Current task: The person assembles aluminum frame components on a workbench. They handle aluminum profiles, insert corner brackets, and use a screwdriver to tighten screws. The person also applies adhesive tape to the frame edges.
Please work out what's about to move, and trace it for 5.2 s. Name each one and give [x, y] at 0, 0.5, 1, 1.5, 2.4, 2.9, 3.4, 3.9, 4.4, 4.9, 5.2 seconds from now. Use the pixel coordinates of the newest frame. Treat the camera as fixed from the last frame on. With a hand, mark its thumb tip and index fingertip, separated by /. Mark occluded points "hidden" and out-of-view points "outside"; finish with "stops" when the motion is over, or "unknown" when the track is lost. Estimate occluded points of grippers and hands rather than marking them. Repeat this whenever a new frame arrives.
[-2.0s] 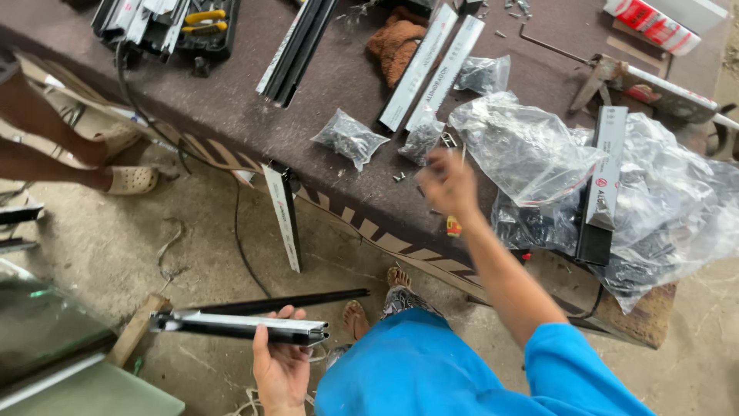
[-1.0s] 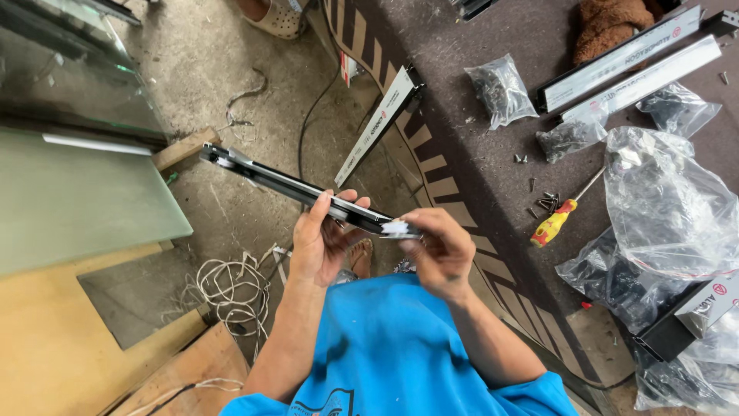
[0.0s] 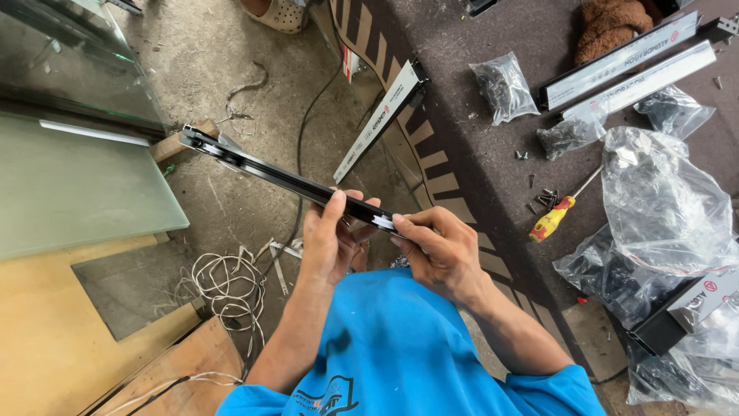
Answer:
black aluminum L-shaped frame rail with white film: [289, 181] [289, 177] [248, 217] [235, 190] [259, 151] [263, 150] [267, 151] [263, 179] [282, 180] [242, 135] [293, 154]
white roller wheel in metal bracket: [386, 223] [354, 236] [288, 253] [282, 209] [317, 189] [323, 194] [334, 200] [316, 267] [329, 268] [293, 220] [325, 237]
long black aluminum profile with white film: [380, 119] [380, 119] [384, 117] [372, 172] [375, 222] [378, 231] [382, 236] [362, 289] [371, 286] [443, 264] [461, 256]
left hand: [332, 193]/[344, 191] [324, 206]/[331, 192] [264, 233]/[281, 218] [258, 194]/[268, 192] [296, 167]/[297, 160] [302, 170]/[301, 163] [316, 178]/[312, 176] [299, 234]/[299, 199] [308, 221]/[314, 198] [264, 175]/[276, 154] [310, 192]/[323, 181]
right hand: [396, 239]/[394, 221] [386, 263]/[386, 195] [375, 117]/[410, 100] [363, 177]/[357, 150] [374, 239]/[371, 212] [367, 248]/[368, 228] [375, 257]/[376, 233] [357, 302]/[352, 258] [369, 286]/[364, 259] [424, 273]/[426, 249] [459, 248]/[466, 244]

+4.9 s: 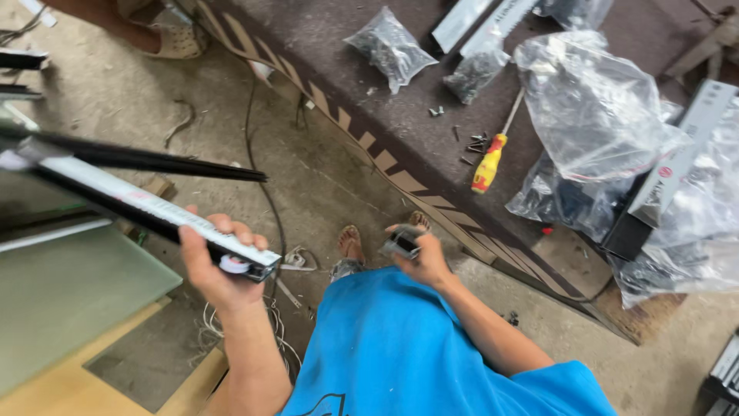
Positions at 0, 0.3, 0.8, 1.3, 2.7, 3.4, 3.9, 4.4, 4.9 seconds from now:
black aluminum L-shaped frame rail with white film: [139, 208] [205, 202] [250, 196] [232, 219] [252, 97] [255, 84] [256, 69] [238, 79] [235, 83]
white roller wheel in metal bracket: [233, 265] [275, 266] [305, 252] [305, 323] [324, 205] [331, 192] [351, 193] [326, 191] [333, 194]
long black aluminum profile with white film: [403, 243] [422, 225] [427, 222] [427, 222] [427, 222] [427, 222] [427, 222] [425, 221] [419, 223]
left hand: [180, 237]/[189, 209] [239, 232]/[252, 212] [275, 218]/[289, 207] [273, 274]/[285, 236] [287, 142]/[301, 118] [293, 123]/[305, 105] [319, 128]/[326, 109] [285, 129]/[304, 106] [290, 135]/[303, 111]
right hand: [395, 254]/[388, 231] [422, 215]/[429, 208] [404, 252]/[406, 238] [350, 340]/[342, 321] [375, 217]/[369, 208] [372, 202]/[375, 198] [388, 144]/[394, 138] [444, 207]/[487, 195] [402, 213]/[410, 206]

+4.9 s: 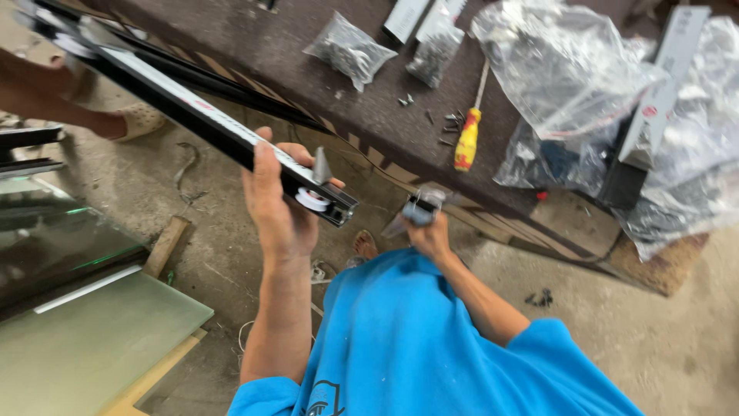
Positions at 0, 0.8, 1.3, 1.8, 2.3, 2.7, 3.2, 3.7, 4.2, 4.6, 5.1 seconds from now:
black aluminum L-shaped frame rail with white film: [196, 116] [173, 114] [225, 125] [259, 139] [314, 130] [281, 125] [265, 126] [283, 146] [327, 180] [299, 173] [272, 123]
white roller wheel in metal bracket: [312, 200] [299, 185] [370, 202] [409, 213] [434, 203] [403, 190] [365, 203] [345, 205] [333, 212] [311, 207] [347, 189]
long black aluminum profile with white film: [416, 214] [377, 200] [433, 220] [472, 230] [486, 224] [451, 205] [426, 208] [434, 204] [428, 211] [411, 210] [441, 196]
short aluminum profile with branded film: [655, 106] [655, 106] [655, 106] [655, 106] [655, 106] [655, 106] [655, 106] [655, 106] [655, 106] [655, 106] [727, 43]
left hand: [256, 152]/[268, 128] [240, 141]/[252, 124] [320, 161]/[305, 137] [365, 172]/[336, 146] [391, 157]/[360, 135] [370, 155]/[347, 134] [328, 174]/[359, 163] [309, 182]/[312, 146] [334, 229]/[320, 182] [292, 193]/[294, 157] [317, 166]/[315, 127]
right hand: [396, 207]/[402, 199] [359, 209]/[361, 200] [400, 213]/[401, 195] [418, 219]/[434, 194] [445, 217]/[459, 186] [424, 200]/[432, 177] [418, 229]/[434, 174] [553, 183]/[548, 173] outside/[733, 110] [625, 115]/[663, 81] [728, 35]/outside

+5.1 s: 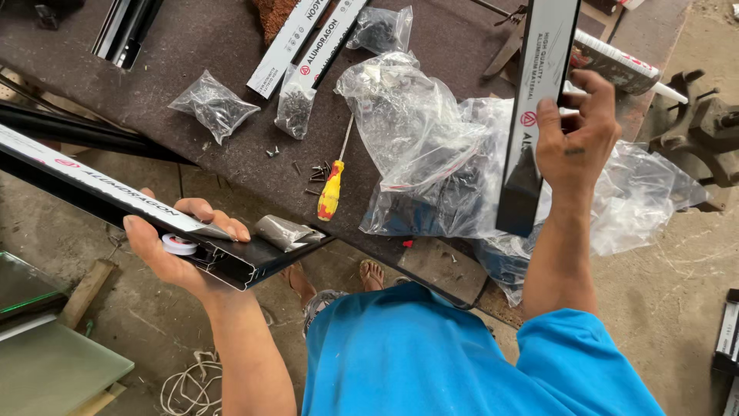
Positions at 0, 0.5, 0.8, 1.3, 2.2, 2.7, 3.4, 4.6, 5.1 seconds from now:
black aluminum L-shaped frame rail with white film: [75, 185] [61, 178] [95, 195] [87, 189] [120, 182] [108, 177] [93, 168] [92, 166] [87, 161]
white roller wheel in metal bracket: [179, 245] [185, 241] [174, 246] [177, 239] [211, 211] [207, 207] [207, 208] [212, 195] [207, 197]
long black aluminum profile with white film: [277, 251] [277, 251] [274, 253] [274, 251] [324, 259] [331, 261] [332, 257] [285, 230] [290, 231]
short aluminum profile with branded film: [536, 110] [396, 107] [374, 105] stops
black plastic corner cap: hidden hidden hidden hidden [497, 132] [422, 196] [305, 229] [244, 238] [249, 233]
left hand: [125, 226]/[148, 184] [127, 229]/[149, 188] [121, 231]/[148, 190] [121, 225]/[153, 185] [155, 195]/[171, 177] [149, 191]/[162, 176] [150, 192]/[160, 170] [152, 179]/[166, 160] [147, 182]/[160, 161]
right hand: [548, 102]/[570, 81] [382, 95]/[398, 70] [454, 104]/[453, 98] [473, 162]/[478, 140] [474, 131]/[476, 118] [425, 216]/[442, 175] [301, 237]/[305, 194] [236, 240]/[234, 221] [233, 242]/[252, 197]

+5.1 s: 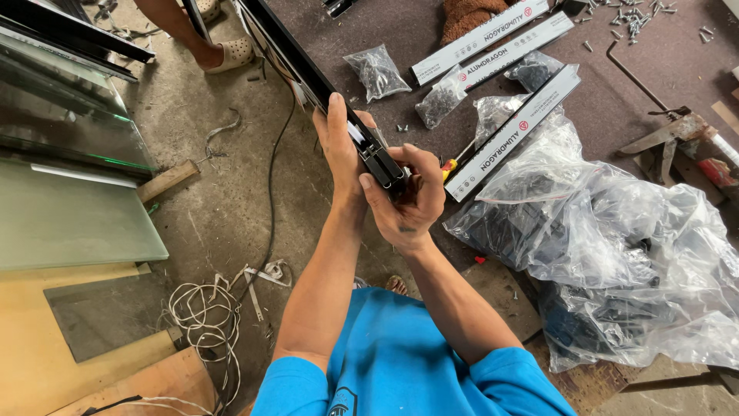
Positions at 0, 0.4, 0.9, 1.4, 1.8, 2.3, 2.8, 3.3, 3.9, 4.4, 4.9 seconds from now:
black aluminum L-shaped frame rail with white film: [300, 64] [304, 76] [297, 65] [299, 70] [297, 65] [296, 65] [301, 69] [301, 76] [309, 85] [312, 87] [317, 86]
white roller wheel in metal bracket: [356, 134] [351, 140] [350, 141] [347, 142] [344, 141] [347, 143] [348, 142] [357, 151] [365, 159] [365, 160] [372, 162]
long black aluminum profile with white film: [400, 194] [423, 239] [422, 233] [411, 217] [394, 205] [422, 226] [426, 237] [433, 245] [432, 247] stops
black plastic corner cap: [386, 171] [380, 176] [377, 178] [375, 180] [370, 178] [372, 180] [376, 179] [385, 189] [395, 196] [395, 197] [403, 200]
small metal screw: hidden hidden hidden [424, 204] [398, 201] [390, 200] [392, 201] [400, 208] hidden hidden hidden
yellow and red screwdriver: [448, 168] [448, 168] [448, 168] [448, 168] [448, 168] [439, 181] [480, 177] [508, 321] [496, 319] [495, 314] [486, 310]
left hand: [332, 98]/[337, 91] [329, 102]/[338, 104] [328, 101]/[338, 102] [325, 103]/[337, 104] [320, 103]/[333, 97] [323, 104]/[336, 99] [327, 103]/[337, 107] [335, 112]/[341, 106] [343, 119]/[343, 106] [343, 120]/[342, 105] [350, 124]/[348, 110]
right hand: [366, 173]/[410, 142] [453, 152]/[451, 143] [404, 141]/[414, 133] [436, 205]/[436, 196] [396, 212]/[403, 205] [427, 203]/[430, 187] [476, 190]/[482, 175] [501, 335]/[523, 316] [489, 333]/[507, 315] [487, 327]/[505, 310] [478, 319]/[498, 307]

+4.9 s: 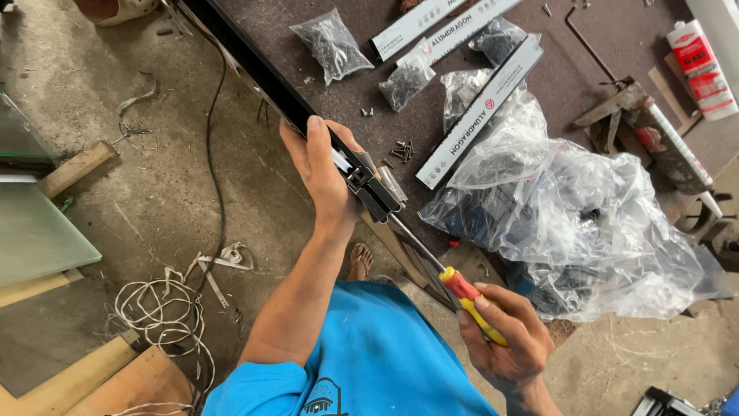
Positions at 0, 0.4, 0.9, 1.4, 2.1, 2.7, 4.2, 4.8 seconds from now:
black aluminum L-shaped frame rail with white film: [266, 75] [262, 73] [277, 73] [292, 86] [292, 89] [257, 71] [253, 57] [251, 52]
white roller wheel in metal bracket: [341, 161] [357, 166] [374, 172] [390, 191] [388, 199] [360, 195] [355, 184] [359, 182]
long black aluminum profile with white film: [416, 252] [423, 255] [427, 250] [432, 257] [432, 262] [440, 260] [427, 246] [421, 242]
black plastic corner cap: [379, 200] [391, 204] [407, 209] [423, 229] [420, 236] [394, 229] [390, 219] [393, 216]
yellow and red screwdriver: [471, 304] [479, 301] [472, 300] [489, 317] [491, 328] [488, 331] [488, 315] [488, 310]
left hand: [313, 122]/[305, 100] [332, 128]/[315, 101] [344, 131]/[328, 107] [365, 153]/[344, 125] [366, 160]/[343, 129] [339, 157]/[323, 127] [337, 149]/[321, 120] [339, 147]/[324, 118]
right hand: [461, 309]/[481, 299] [480, 309]/[495, 283] [479, 310]/[492, 287] [492, 329]/[509, 303] [504, 321]/[499, 302] [484, 322]/[465, 306] [480, 318]/[464, 288] [482, 319]/[476, 289]

